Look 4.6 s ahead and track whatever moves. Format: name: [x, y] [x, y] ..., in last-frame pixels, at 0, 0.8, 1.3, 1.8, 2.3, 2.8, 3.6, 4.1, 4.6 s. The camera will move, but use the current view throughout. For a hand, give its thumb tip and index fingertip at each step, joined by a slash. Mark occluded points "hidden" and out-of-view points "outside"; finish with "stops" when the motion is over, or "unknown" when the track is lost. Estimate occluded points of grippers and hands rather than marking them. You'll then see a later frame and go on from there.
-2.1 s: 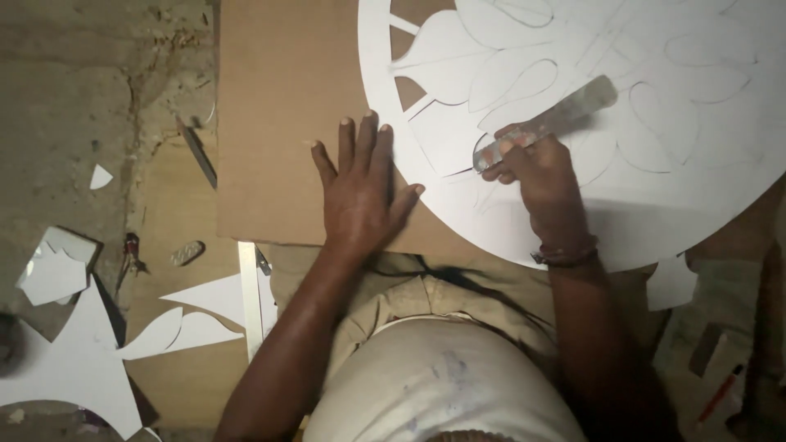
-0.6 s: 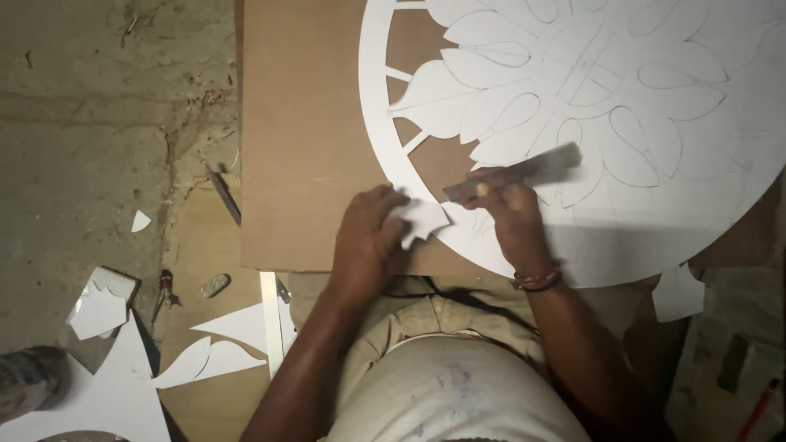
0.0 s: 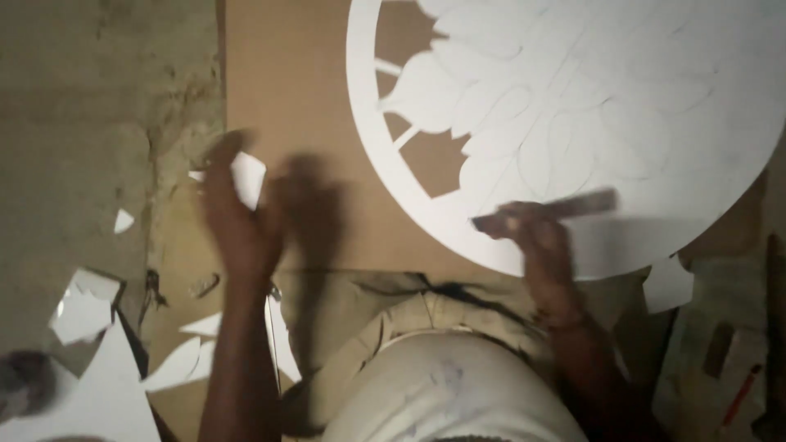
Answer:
long metal cutting knife: [547, 211] [664, 278] [633, 279] [585, 286] [645, 189] [573, 143] [567, 124] [549, 152] [654, 161]
large round white sheet with flower pattern: [565, 110] [547, 131] [518, 139] [497, 133] [426, 98] [433, 93] [422, 106] [422, 106] [449, 86]
left hand: [282, 181]/[251, 153] [413, 243]/[406, 195] [413, 271]/[402, 227] [433, 289]/[424, 248] [483, 240]/[461, 203] [476, 214]/[466, 139] [476, 220]/[468, 138] [476, 220]/[465, 137] [396, 211]/[336, 158]
right hand: [512, 223]/[500, 214] [619, 280]/[600, 267] [592, 279]/[575, 272] [549, 287]/[534, 287] [564, 204]/[564, 191] [530, 158]/[531, 147] [521, 148]/[526, 138] [508, 175]/[511, 166] [577, 162]/[579, 144]

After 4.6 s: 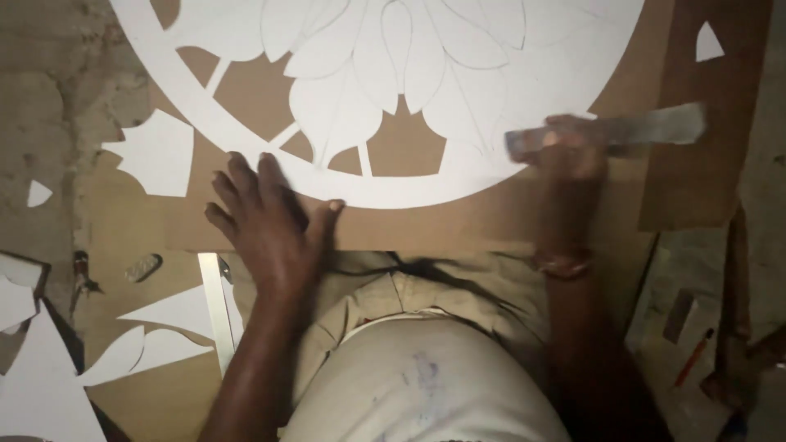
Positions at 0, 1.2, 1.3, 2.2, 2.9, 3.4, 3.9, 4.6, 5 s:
long metal cutting knife: [605, 133] [495, 86] [485, 90] [431, 86] [445, 85] [454, 86] [469, 90] [480, 105] [535, 118]
large round white sheet with flower pattern: [387, 68] [422, 99] [422, 99] [422, 99] [422, 99] [422, 99] [422, 99] [422, 99] [430, 100]
left hand: [348, 209]/[274, 157] [420, 196]/[386, 120] [423, 192]/[391, 116] [425, 193]/[402, 115] [425, 192]/[401, 114] [424, 193]/[401, 115] [426, 192]/[402, 115] [426, 194]/[401, 116] [419, 200]/[383, 124]
right hand: [530, 140]/[530, 121] [454, 122]/[447, 112] [447, 124]/[441, 116] [426, 123]/[433, 119] [441, 122]/[456, 128] [446, 131]/[457, 132] [455, 133]/[457, 130] [451, 141]/[455, 138] [488, 148]/[485, 144]

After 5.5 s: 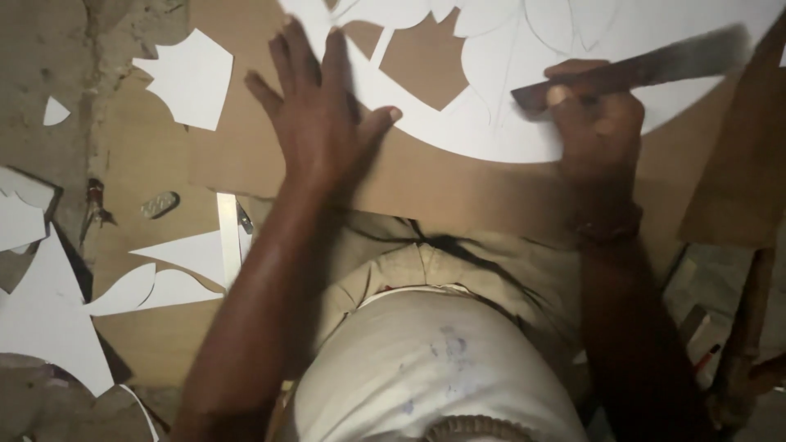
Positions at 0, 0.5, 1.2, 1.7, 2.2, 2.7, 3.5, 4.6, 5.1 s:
long metal cutting knife: [630, 72] [524, 99] [512, 100] [515, 94] [508, 92] [469, 86] [481, 107] [541, 121] [547, 136]
large round white sheet with flower pattern: [528, 49] [592, 96] stops
left hand: [393, 114]/[326, 30] [395, 117]/[380, 6] [402, 129]/[377, 32] [400, 131]/[378, 31] [400, 130]/[379, 31] [402, 134]/[374, 28] [400, 134]/[375, 25] [402, 148]/[381, 56] [405, 145]/[403, 132]
right hand: [559, 98]/[556, 83] [473, 127]/[472, 113] [465, 128]/[462, 121] [468, 125]/[465, 116] [461, 125]/[458, 116] [449, 125]/[457, 127] [465, 147]/[469, 146] [491, 141]/[491, 130] [498, 154]/[489, 146]

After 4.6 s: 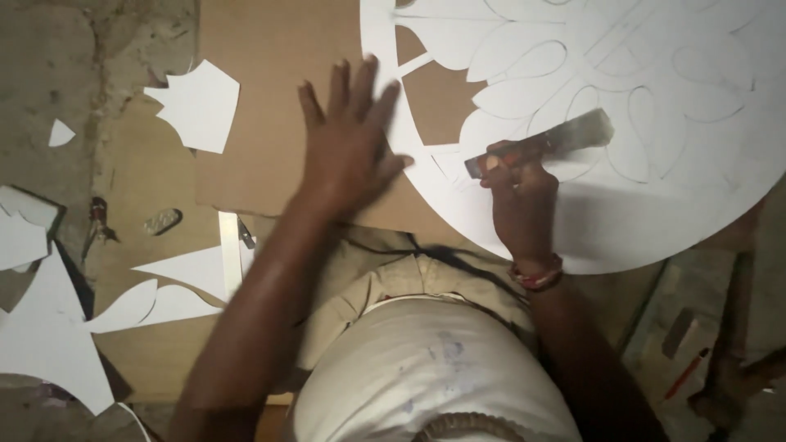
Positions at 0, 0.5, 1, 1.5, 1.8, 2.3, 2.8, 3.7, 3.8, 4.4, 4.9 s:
long metal cutting knife: [540, 144] [546, 157] [582, 250] [634, 210] [665, 128] [630, 135] [628, 108] [600, 92] [599, 92] [593, 88] [587, 96]
large round white sheet with flower pattern: [589, 104] [589, 104] [591, 91] [555, 68] [419, 47] [370, 48] [356, 67] stops
left hand: [408, 165]/[390, 79] [412, 164]/[410, 151] [424, 160]/[425, 115] [433, 190]/[421, 147] [431, 234]/[423, 194] [454, 186]/[449, 135] [477, 152]/[480, 74] [475, 148]/[474, 72] stops
right hand: [493, 161]/[493, 150] [500, 173]/[491, 165] [544, 269]/[534, 256] [588, 211]/[586, 205] [614, 125]/[603, 121] [573, 131]/[572, 121] [561, 116]/[569, 103] [542, 110]/[546, 100] [542, 111]/[546, 98] [534, 114]/[540, 99] [528, 122]/[535, 110]

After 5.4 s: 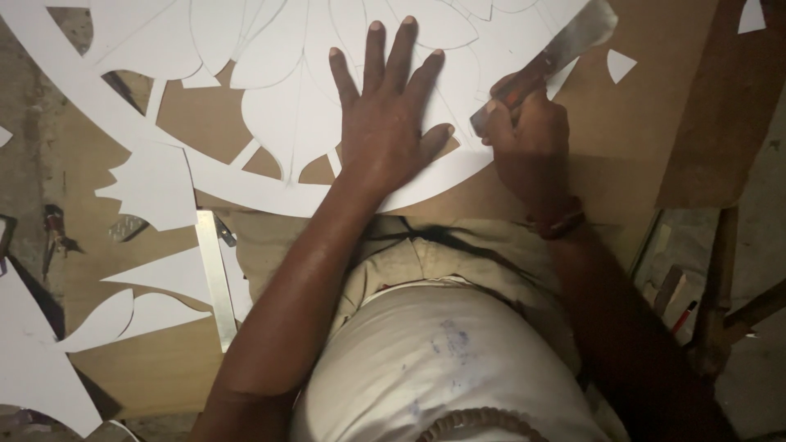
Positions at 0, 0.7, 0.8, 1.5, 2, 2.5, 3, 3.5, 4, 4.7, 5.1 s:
long metal cutting knife: [545, 65] [527, 68] [525, 68] [594, 66] [540, 64] [507, 58] [512, 58] [549, 55] [683, 104] [661, 38] [652, 36]
large round white sheet with flower pattern: [307, 71] [307, 71] [307, 71] [307, 71] [307, 71] [307, 71] [307, 71] [310, 54] [291, 16] [320, 36] [320, 36]
left hand: [444, 135]/[432, 55] [443, 134]/[431, 55] [444, 135]/[432, 56] [442, 138]/[430, 58] [444, 138]/[432, 59] [444, 135]/[432, 56] [442, 135]/[430, 56] [448, 129]/[434, 51] [510, 93]/[494, 19] [513, 99]/[519, 23] [512, 97]/[519, 22]
right hand: [495, 106]/[500, 94] [489, 120]/[501, 115] [490, 118]/[493, 109] [539, 94]/[534, 78] [498, 93]/[491, 85] [487, 90]/[486, 88] [503, 94]/[508, 91] [531, 90]/[531, 84] [611, 99]/[623, 93] [600, 51]/[600, 36] [593, 46]/[599, 32]

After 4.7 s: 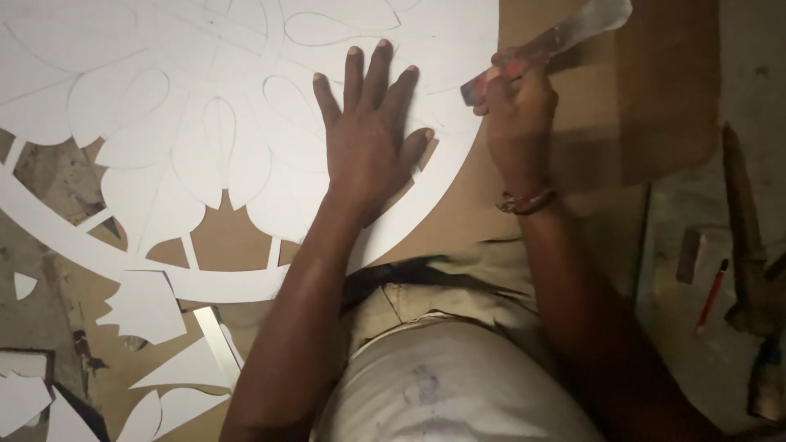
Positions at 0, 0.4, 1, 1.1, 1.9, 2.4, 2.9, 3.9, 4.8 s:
long metal cutting knife: [547, 47] [540, 46] [516, 46] [516, 46] [514, 57] [513, 67] [523, 71] [532, 79] [526, 108]
small white triangular cutout: hidden hidden hidden hidden hidden hidden [441, 103] [441, 132] [467, 77]
left hand: [426, 138]/[408, 70] [425, 136]/[407, 70] [426, 134]/[408, 69] [426, 133]/[408, 68] [424, 134]/[406, 69] [424, 135]/[405, 68] [425, 134]/[406, 68] [425, 134]/[408, 68] [457, 92]/[465, 69]
right hand: [494, 73]/[491, 59] [489, 69]/[491, 55] [491, 64]/[488, 58] [491, 63]/[486, 58] [486, 73]/[485, 69] [479, 86]/[479, 81] [475, 99]/[478, 90] [476, 106]/[479, 98] [484, 129]/[480, 126]

